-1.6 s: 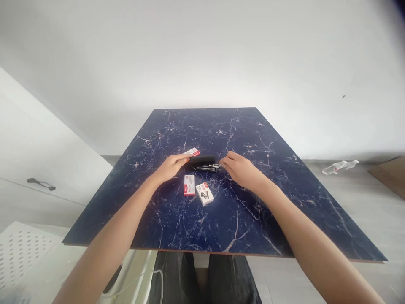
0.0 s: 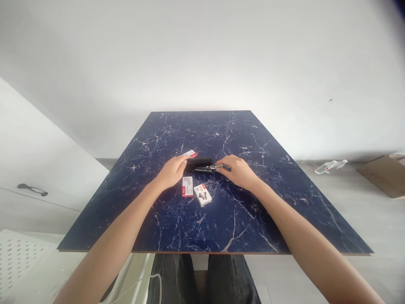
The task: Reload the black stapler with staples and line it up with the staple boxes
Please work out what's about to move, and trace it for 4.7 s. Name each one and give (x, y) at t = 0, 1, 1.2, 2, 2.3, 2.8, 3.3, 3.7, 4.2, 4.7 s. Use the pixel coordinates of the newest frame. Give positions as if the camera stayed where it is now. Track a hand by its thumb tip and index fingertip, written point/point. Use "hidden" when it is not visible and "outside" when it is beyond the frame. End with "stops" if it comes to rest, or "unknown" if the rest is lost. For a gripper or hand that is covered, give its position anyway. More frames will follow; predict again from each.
black stapler with orange button: (199, 165) (199, 164) (199, 164) (195, 164) (206, 162) (207, 161) (207, 161) (207, 161) (212, 163) (211, 162)
red and white staple box: (190, 155) (190, 155) (190, 155) (190, 155) (190, 155) (190, 155) (187, 164) (186, 166) (199, 169) (201, 168)
red and white staple box: (187, 187) (187, 187) (187, 187) (187, 187) (187, 187) (188, 176) (195, 179) (195, 179) (193, 180) (200, 179)
white box with black picture: (202, 195) (202, 195) (202, 195) (202, 195) (202, 195) (202, 195) (215, 189) (205, 167) (201, 161) (201, 161)
left hand: (187, 160)/(192, 158) (186, 161)/(193, 158) (186, 161)/(192, 158) (189, 172)/(193, 158) (201, 173)/(202, 158) (191, 186)/(196, 165) (187, 165)/(190, 160) (188, 172)/(192, 160) (189, 190)/(198, 174) (201, 188)/(208, 174)
right hand: (219, 168)/(215, 167) (221, 165)/(218, 165) (218, 168)/(215, 168) (215, 178)/(211, 166) (213, 171)/(215, 167) (206, 205)/(207, 196) (214, 197)/(216, 189) (207, 173)/(201, 165) (210, 170)/(205, 155) (211, 174)/(211, 153)

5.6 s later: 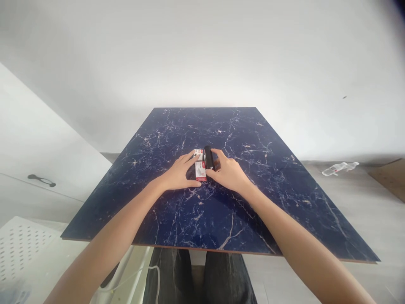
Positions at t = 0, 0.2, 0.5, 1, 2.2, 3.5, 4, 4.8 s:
black stapler with orange button: (209, 158) (208, 159) (208, 158) (225, 156) (287, 152) stops
red and white staple box: (199, 165) (199, 165) (200, 164) (214, 161) (272, 155) stops
red and white staple box: (201, 173) (200, 174) (200, 172) (216, 168) (277, 161) stops
white box with black picture: (199, 155) (199, 157) (199, 156) (213, 153) (269, 148) stops
left hand: (201, 185)/(202, 156) (202, 183)/(201, 157) (200, 183)/(201, 158) (217, 177)/(216, 155) (218, 156)/(215, 160) (203, 167)/(207, 162) (203, 167)/(207, 163) (200, 160)/(197, 168)
right hand: (209, 171)/(211, 150) (209, 171)/(210, 150) (209, 171)/(210, 150) (225, 167)/(227, 146) (231, 151)/(235, 127) (203, 174)/(196, 157) (202, 174)/(196, 157) (206, 167)/(203, 153)

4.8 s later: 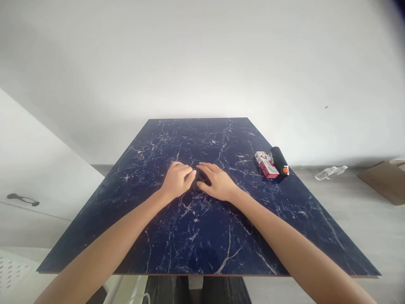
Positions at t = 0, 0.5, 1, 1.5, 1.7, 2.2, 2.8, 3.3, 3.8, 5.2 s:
black stapler with orange button: (280, 161) (279, 160) (248, 155) (152, 164) (155, 162) (162, 159) (160, 156) (158, 155) (158, 158) (154, 160)
red and white staple box: (266, 165) (266, 165) (237, 164) hidden hidden hidden hidden hidden hidden hidden
red and white staple box: (270, 171) (270, 171) (241, 170) hidden hidden hidden hidden hidden hidden hidden
white box with black picture: (262, 157) (262, 157) (234, 156) (141, 155) (138, 154) (121, 156) stops
left hand: (195, 172)/(192, 180) (198, 177)/(189, 186) (165, 167)/(161, 175) (144, 156)/(152, 159) (150, 158)/(154, 160) (162, 169)/(161, 155) (158, 162)/(167, 159) (155, 159)/(163, 156) (151, 160)/(163, 154) (145, 172)/(152, 166)
right hand: (201, 179)/(197, 164) (269, 154)/(280, 154) (241, 155)/(247, 156) (155, 150)/(161, 155) (162, 146)/(159, 152) (167, 151)/(163, 148) (167, 148)/(166, 145) (168, 144)/(170, 143) (163, 150)/(162, 151) (165, 160)/(163, 154)

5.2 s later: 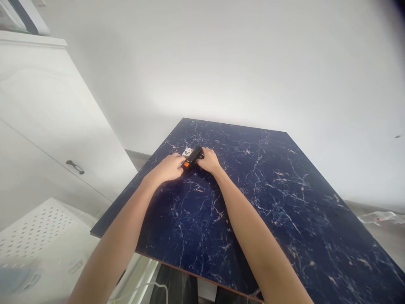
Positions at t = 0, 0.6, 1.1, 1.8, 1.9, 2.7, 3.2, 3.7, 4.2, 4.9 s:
black stapler with orange button: (192, 158) (191, 151) (190, 157) (189, 155) (189, 155) (187, 153) stops
red and white staple box: hidden (207, 167) (197, 168) (197, 168) (197, 168) (197, 168) (188, 163) stops
left hand: (183, 168)/(188, 164) (202, 169)/(209, 162) (180, 152)/(181, 150) (191, 160)/(190, 148) (192, 164)/(193, 149) (185, 159)/(180, 145) (190, 163)/(184, 143) (218, 170)/(220, 158) (252, 200)/(258, 193) (248, 203)/(249, 202)
right hand: (200, 160)/(198, 154) (218, 145)/(212, 144) (209, 151)/(207, 147) (198, 158)/(195, 156) (198, 158)/(195, 157) (201, 158)/(199, 152) (203, 153)/(202, 149) (229, 182)/(235, 159) (236, 197)/(232, 172) (230, 206)/(224, 185)

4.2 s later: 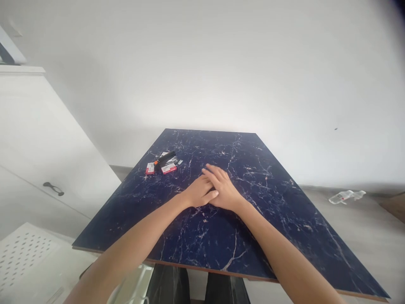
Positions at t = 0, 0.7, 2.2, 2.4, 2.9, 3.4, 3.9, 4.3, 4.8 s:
black stapler with orange button: (165, 159) (165, 159) hidden (173, 157) (193, 173) (199, 176) stops
red and white staple box: (169, 168) (169, 168) (169, 168) (172, 170) (192, 188) (195, 190) stops
white box with black picture: (165, 155) (165, 155) hidden hidden (194, 167) stops
silver strip of staples: (180, 162) (180, 162) (180, 162) (184, 162) (193, 172) (203, 181) (212, 190) (210, 191) (225, 167)
left hand: (219, 191)/(225, 185) (218, 194)/(221, 195) unknown
right hand: (209, 192)/(202, 170) (204, 200)/(198, 183) (202, 192)/(198, 183) (201, 192)/(198, 184) (206, 185)/(204, 185) (211, 184)/(208, 174) (222, 180)/(220, 179) (213, 190)/(212, 191) (225, 170)/(224, 165)

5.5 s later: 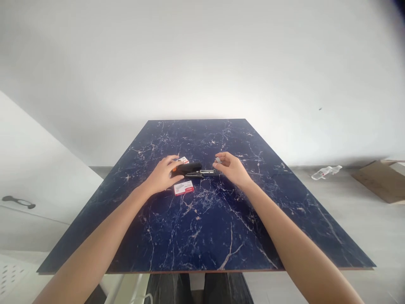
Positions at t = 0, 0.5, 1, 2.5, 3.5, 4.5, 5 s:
black stapler with orange button: (187, 170) (187, 172) (187, 172) (187, 172) (186, 172) (194, 172) (203, 170)
silver strip of staples: (218, 160) (209, 169) (207, 174) (208, 175) hidden hidden hidden
left hand: (183, 175)/(185, 161) (184, 178)/(185, 167) (184, 178)/(185, 167) (181, 179)/(183, 171) (183, 179)/(183, 169) (176, 169)/(176, 175) (179, 185)/(182, 174)
right hand: (214, 162)/(215, 158) (209, 172)/(209, 169) (208, 177)/(207, 174) (223, 174)/(221, 176) (195, 193)/(188, 184) (187, 192)/(186, 176) (203, 181)/(201, 174)

